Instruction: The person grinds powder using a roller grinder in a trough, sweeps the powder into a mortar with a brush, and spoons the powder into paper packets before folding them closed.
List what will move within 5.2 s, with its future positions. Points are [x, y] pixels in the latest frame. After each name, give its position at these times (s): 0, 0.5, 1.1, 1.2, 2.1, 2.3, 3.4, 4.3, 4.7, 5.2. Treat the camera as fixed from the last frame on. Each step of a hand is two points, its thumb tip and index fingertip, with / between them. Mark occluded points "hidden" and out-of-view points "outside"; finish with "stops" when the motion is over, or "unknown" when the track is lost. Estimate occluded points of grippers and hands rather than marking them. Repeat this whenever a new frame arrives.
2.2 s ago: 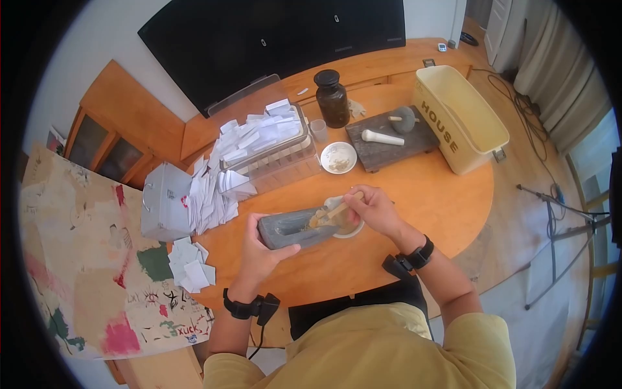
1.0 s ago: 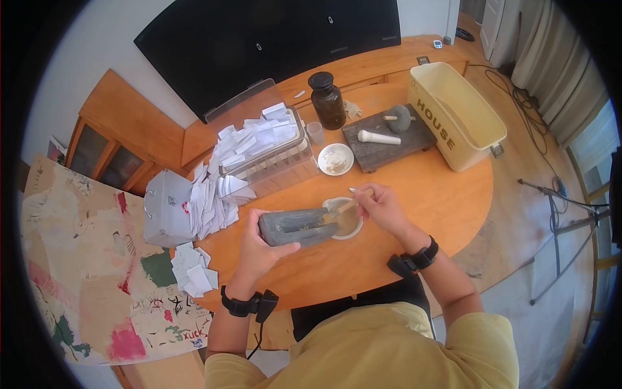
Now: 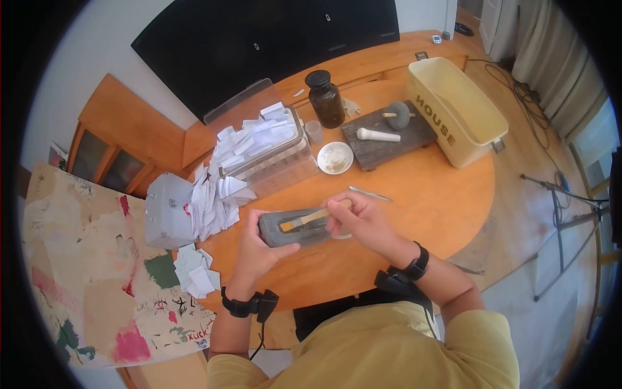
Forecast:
wooden-handled brush: [315, 216] [312, 215] [320, 213] [315, 211] [314, 213] [319, 216] [348, 208] [328, 216] [331, 215] [339, 212]
right hand: [332, 204]/[323, 208] [331, 201]/[322, 207] [334, 200]/[326, 205] [333, 198]/[323, 203] [331, 200]/[322, 205] [332, 203]/[324, 208] [355, 196]/[354, 201] [337, 204]/[334, 209] [340, 206]/[337, 210] [349, 203]/[346, 206]

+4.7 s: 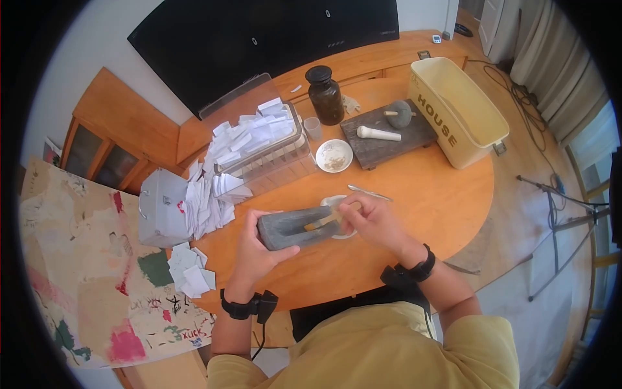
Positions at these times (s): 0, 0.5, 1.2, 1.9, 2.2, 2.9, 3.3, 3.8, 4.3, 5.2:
wooden-handled brush: [332, 216] [340, 213] [347, 212] [360, 211] [345, 218] [336, 222] [333, 222] [327, 217] [357, 206] [324, 218]
right hand: [341, 206]/[338, 210] [351, 204]/[347, 207] [356, 200]/[351, 204] [372, 199]/[368, 204] [360, 205]/[354, 212] [352, 218]/[345, 217] [347, 216]/[341, 216] [342, 212]/[335, 212] [372, 197]/[366, 199] [336, 210]/[331, 213]

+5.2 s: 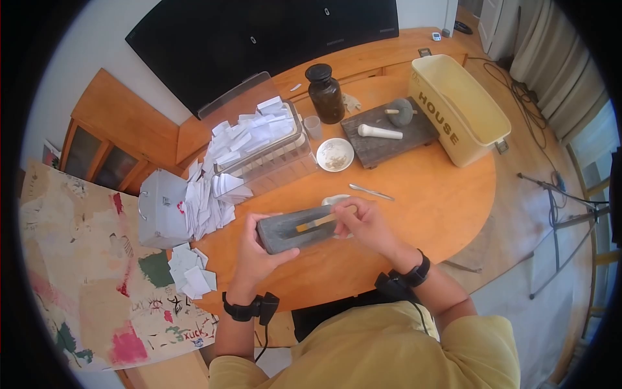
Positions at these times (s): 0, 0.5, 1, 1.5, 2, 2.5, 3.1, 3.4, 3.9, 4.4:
gray stone grinding trough: [296, 230] [297, 230] [296, 232] [294, 230] [291, 225] [297, 227] [275, 230] [268, 234] [274, 233] [277, 234]
wooden-handled brush: [326, 219] [338, 217] [353, 211] [357, 212] [364, 210] [354, 215] [376, 200] [393, 199] [388, 199] [357, 216]
left hand: [298, 252]/[274, 219] [298, 253]/[272, 221] [298, 254]/[271, 225] [286, 241]/[261, 217] [287, 237]/[260, 213] [298, 243]/[271, 214] [266, 244]/[243, 225] [263, 247]/[240, 232] [280, 253]/[253, 240] [284, 258]/[258, 247]
right hand: [338, 210]/[332, 213] [348, 206]/[345, 211] [362, 205]/[359, 208] [370, 207]/[363, 208] [371, 208]/[365, 208] [359, 217]/[355, 213] [398, 193]/[388, 195] [414, 192]/[405, 193] [409, 192]/[400, 193] [376, 216]/[371, 212]

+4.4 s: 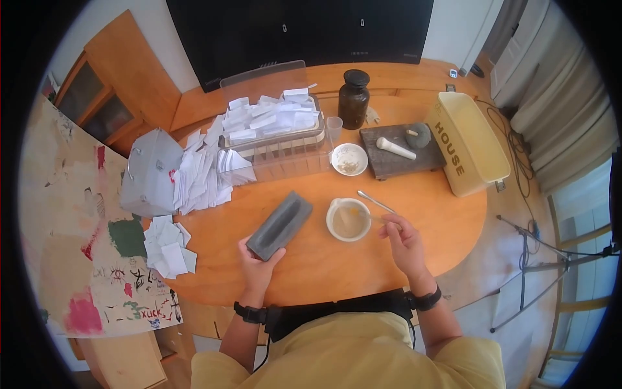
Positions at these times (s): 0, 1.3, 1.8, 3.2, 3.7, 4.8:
gray stone grinding trough: [280, 225] [281, 224] [281, 224] [282, 224] [282, 223] [277, 203]
wooden-handled brush: [377, 220] [401, 204] [388, 202] [390, 160] stops
left hand: [283, 251]/[257, 235] [285, 250]/[257, 235] [287, 250]/[259, 235] [285, 251]/[258, 236] [286, 251]/[257, 233] [240, 253]/[239, 247]
right hand: [388, 225]/[383, 219] [417, 208]/[409, 203] [405, 207]/[397, 203] [403, 166]/[401, 163] [335, 214]/[340, 187] [305, 205]/[285, 189]

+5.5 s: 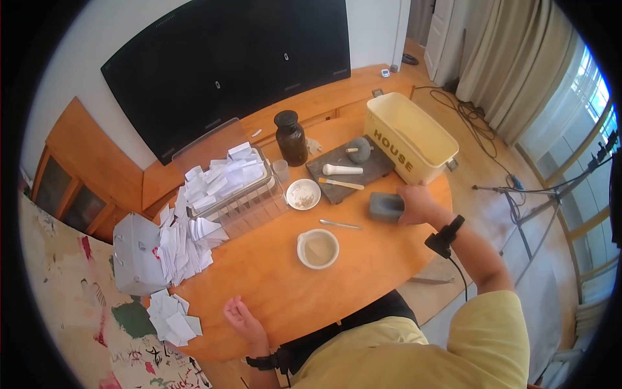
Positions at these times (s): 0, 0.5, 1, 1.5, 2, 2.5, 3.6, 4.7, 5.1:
gray stone grinding trough: [393, 208] [395, 200] [386, 194] [394, 201] stops
white ceramic mortar: [318, 249] [318, 249] [318, 249] [317, 248] [319, 245] [299, 262] stops
thin metal spoon: [340, 225] [340, 225] [340, 225] [340, 224] [338, 224] [339, 227] [320, 255] [300, 270] [307, 264]
left hand: [238, 304]/[233, 299] [239, 303]/[234, 299] [247, 286]/[239, 285] [328, 272]/[294, 242] [334, 259]/[303, 227] [311, 277]/[283, 241] [313, 283]/[281, 251] [257, 288]/[266, 298] [256, 289]/[266, 298]
right hand: [402, 222]/[403, 202] [391, 212]/[406, 198] [380, 208]/[392, 186] [353, 231]/[357, 223] [351, 228]/[354, 227] [354, 233]/[355, 228] [335, 256]/[330, 251] [313, 274]/[305, 273] [316, 260]/[312, 259]

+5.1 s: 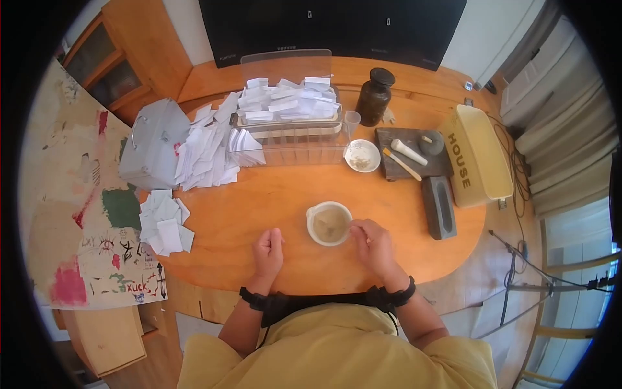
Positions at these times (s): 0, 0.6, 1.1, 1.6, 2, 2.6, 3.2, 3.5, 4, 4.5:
thin metal spoon: [344, 228] [341, 220] [341, 220] [354, 226] [357, 226] [346, 221] [357, 234] stops
left hand: [276, 229]/[281, 243] [276, 229]/[281, 242] [275, 229]/[281, 242] [275, 230]/[281, 243] [274, 230]/[280, 243] [274, 229]/[280, 243] [262, 223]/[269, 233] [205, 181]/[200, 184] [180, 166]/[173, 167] [184, 170]/[183, 172]
right hand: [355, 228]/[352, 225] [350, 229]/[344, 224] [354, 232]/[345, 225] [367, 235]/[361, 229] [373, 233]/[367, 229] [361, 230]/[353, 223] [372, 239]/[364, 236] stops

